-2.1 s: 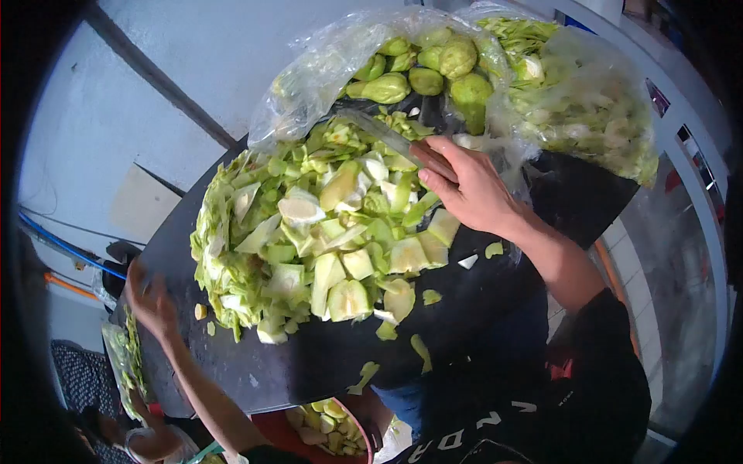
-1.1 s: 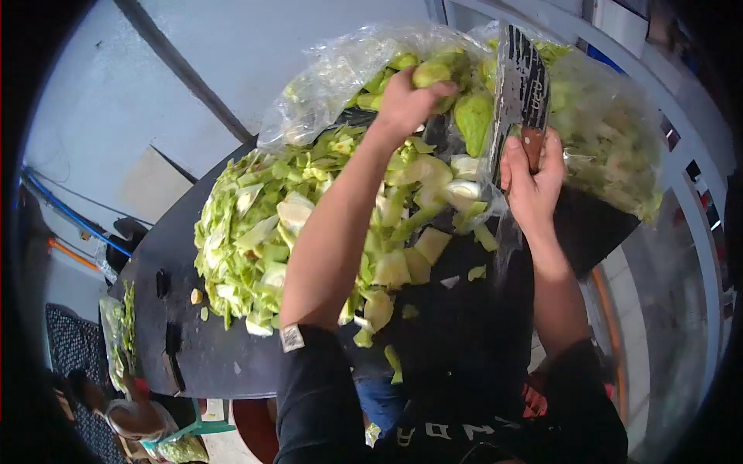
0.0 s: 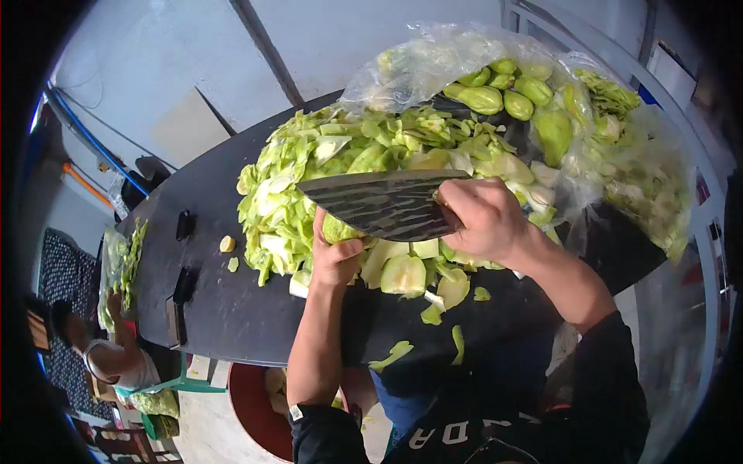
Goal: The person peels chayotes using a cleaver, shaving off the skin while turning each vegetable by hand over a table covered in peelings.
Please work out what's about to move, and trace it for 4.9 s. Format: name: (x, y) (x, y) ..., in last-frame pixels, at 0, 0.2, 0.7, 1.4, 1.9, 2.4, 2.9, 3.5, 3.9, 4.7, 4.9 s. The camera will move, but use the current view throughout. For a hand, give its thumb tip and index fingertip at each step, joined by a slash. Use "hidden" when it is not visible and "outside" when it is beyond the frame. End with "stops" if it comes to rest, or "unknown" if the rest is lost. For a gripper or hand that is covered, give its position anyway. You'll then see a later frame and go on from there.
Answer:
cleaver with wooden handle: (389, 203) (394, 195) (430, 146) (408, 228) (393, 252) (431, 150) (405, 237) (429, 165) (460, 144) (415, 179) (399, 226)
large green chayote: (352, 203) (355, 212) (374, 227) (337, 222) (369, 228) (334, 242) (361, 219) (385, 231) (330, 210) (328, 208) (343, 190)
left hand: (359, 248)/(345, 190) (355, 251)/(344, 190) (360, 267)/(341, 190) (367, 232)/(321, 186) (395, 242)/(353, 196) (315, 244)/(315, 188) (393, 247)/(350, 204) (409, 243)/(365, 200) (323, 193)/(336, 170) (306, 179)/(345, 157) (309, 162)/(349, 146)
right hand: (442, 216)/(453, 207) (444, 211)/(455, 200) (466, 175)/(478, 168) (454, 230)/(465, 230) (442, 245)/(453, 244) (467, 186)/(478, 182) (436, 239)/(449, 238) (462, 183)/(467, 177) (470, 167)/(482, 167) (459, 195)/(465, 191) (446, 224)/(453, 224)

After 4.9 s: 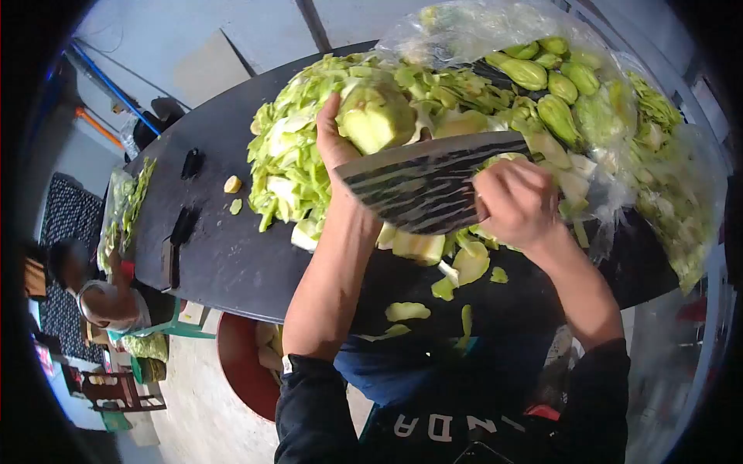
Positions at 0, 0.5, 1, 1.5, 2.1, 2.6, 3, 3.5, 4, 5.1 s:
cleaver with wooden handle: (427, 182) (410, 198) (452, 131) (428, 194) (439, 178) (439, 181) (458, 143) (473, 119) (427, 201) (455, 149)
large green chayote: (375, 118) (385, 145) (375, 154) (394, 141) (393, 144) (401, 143) (413, 164) (404, 151) (391, 151) (414, 165)
left hand: (333, 95)/(382, 84) (342, 132)/(396, 113) (328, 134)/(374, 116) (342, 141)/(406, 120) (345, 143)/(397, 121) (349, 150)/(392, 128) (362, 153)/(410, 125) (360, 142)/(407, 115) (354, 143)/(400, 122) (366, 151)/(405, 133)
right hand: (481, 190)/(491, 191) (461, 200)/(475, 200) (488, 159)/(496, 157) (481, 200)/(493, 202) (485, 190)/(496, 192) (485, 187)/(496, 185) (491, 169)/(500, 164) (506, 161)/(516, 155) (478, 206)/(491, 207) (494, 174)/(503, 170)

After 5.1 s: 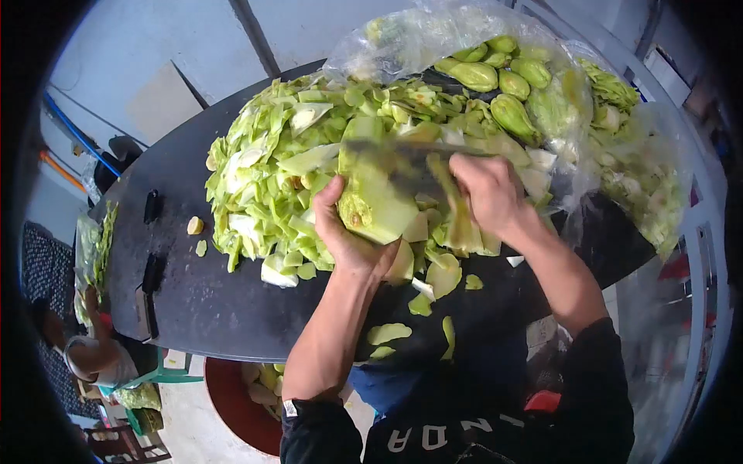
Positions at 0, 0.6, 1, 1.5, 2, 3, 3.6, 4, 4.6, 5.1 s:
cleaver with wooden handle: (412, 166) (421, 140) (422, 142) (427, 139) (394, 220) (388, 190) (411, 161) (420, 147) (399, 224) (410, 178)
large green chayote: (373, 189) (372, 183) (383, 189) (378, 184) (355, 181) (359, 180) (363, 185) (371, 183) (363, 181) (354, 178)
left hand: (323, 182)/(360, 157) (324, 178)/(369, 151) (338, 179)/(378, 150) (332, 174)/(375, 150) (312, 177)/(349, 147) (307, 182)/(349, 144) (313, 180)/(355, 149) (326, 178)/(369, 149) (326, 175)/(365, 151) (316, 172)/(347, 147)
right hand: (455, 185)/(463, 180) (475, 172)/(477, 165) (464, 168)/(467, 163) (472, 170)/(472, 159) (447, 220)/(458, 218) (449, 194)/(455, 189) (461, 182)/(467, 175) (469, 175)/(470, 168) (451, 228)/(464, 223) (452, 199)/(461, 193)

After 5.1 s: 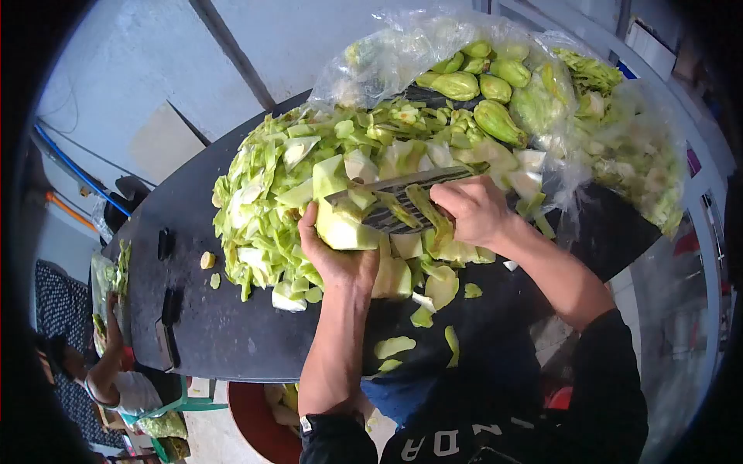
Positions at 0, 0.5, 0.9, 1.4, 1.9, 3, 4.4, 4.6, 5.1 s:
cleaver with wooden handle: (395, 200) (386, 223) (396, 204) (390, 222) (403, 164) (387, 245) (401, 163) (394, 206) (384, 211)
large green chayote: (342, 206) (352, 199) (355, 208) (354, 201) (366, 211) (353, 206) (355, 205) (345, 211) (343, 216)
left hand: (307, 205)/(332, 179) (317, 206)/(350, 182) (311, 211)/(342, 184) (312, 214)/(345, 186) (327, 209)/(360, 183) (314, 210)/(356, 184) (317, 198)/(353, 175) (301, 200)/(343, 178) (303, 206)/(342, 185)
right hand: (438, 214)/(445, 208) (436, 222)/(443, 214) (442, 212)/(443, 204) (444, 220)/(453, 211) (449, 184)/(452, 177) (427, 243)/(440, 241) (450, 189)/(457, 179) (442, 213)/(450, 204) (436, 230)/(439, 215)

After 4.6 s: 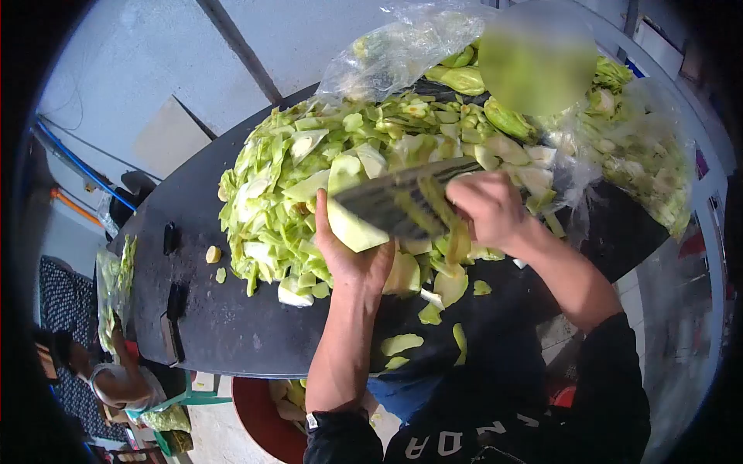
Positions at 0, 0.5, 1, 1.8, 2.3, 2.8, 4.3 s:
cleaver with wooden handle: (404, 201) (394, 206) (396, 212) (389, 254) (390, 227) (386, 227) (409, 164)
large green chayote: (354, 205) (352, 210) (358, 207) (352, 209) (346, 203) (350, 199) (369, 210)
left hand: (309, 194)/(352, 172) (311, 201)/(351, 178) (313, 201)/(354, 176) (309, 202)/(367, 181) (306, 207)/(352, 180) (312, 207)/(353, 175) (324, 203)/(372, 177)
right hand: (453, 209)/(461, 199) (446, 226)/(450, 210) (442, 213)/(447, 204) (434, 247)/(447, 243) (443, 234)/(451, 225) (443, 233)/(448, 222) (456, 191)/(460, 180)

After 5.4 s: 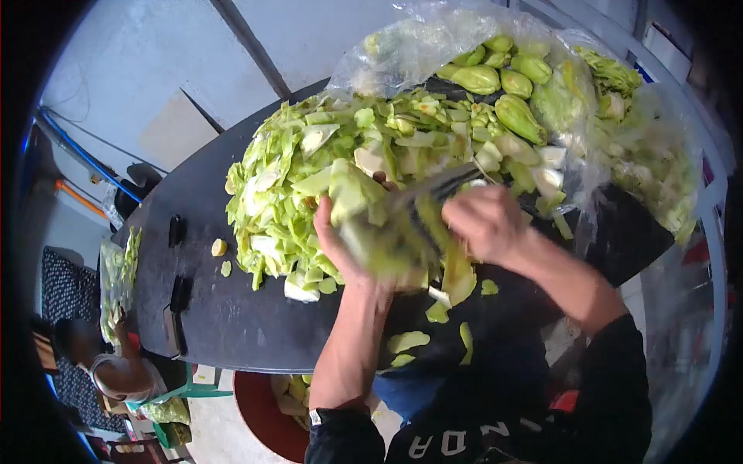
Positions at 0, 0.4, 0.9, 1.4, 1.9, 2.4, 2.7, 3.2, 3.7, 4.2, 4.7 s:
cleaver with wooden handle: (401, 224) (397, 241) (417, 183) (415, 189) (415, 188) (400, 244) (397, 249) (398, 241) (420, 177) (422, 160) (402, 243)
large green chayote: (358, 205) (362, 198) (379, 207) (380, 206) (378, 203) (369, 200) (370, 202) (367, 199) (381, 205) (393, 205) (373, 200)
left hand: (318, 202)/(370, 176) (321, 202)/(369, 174) (338, 197)/(373, 168) (333, 206)/(377, 178) (332, 198)/(376, 171) (329, 197)/(373, 169) (326, 197)/(373, 170) (330, 196)/(365, 170) (338, 193)/(370, 168) (356, 192)/(398, 171) (332, 192)/(379, 167)
right hand: (451, 227)/(462, 223) (454, 237)/(464, 233) (467, 197)/(472, 189) (461, 204)/(473, 197) (459, 201)/(470, 194) (451, 243)/(459, 236) (447, 244)/(457, 242) (455, 233)/(464, 232) (463, 202)/(470, 194) (467, 189)/(475, 176) (454, 240)/(464, 233)

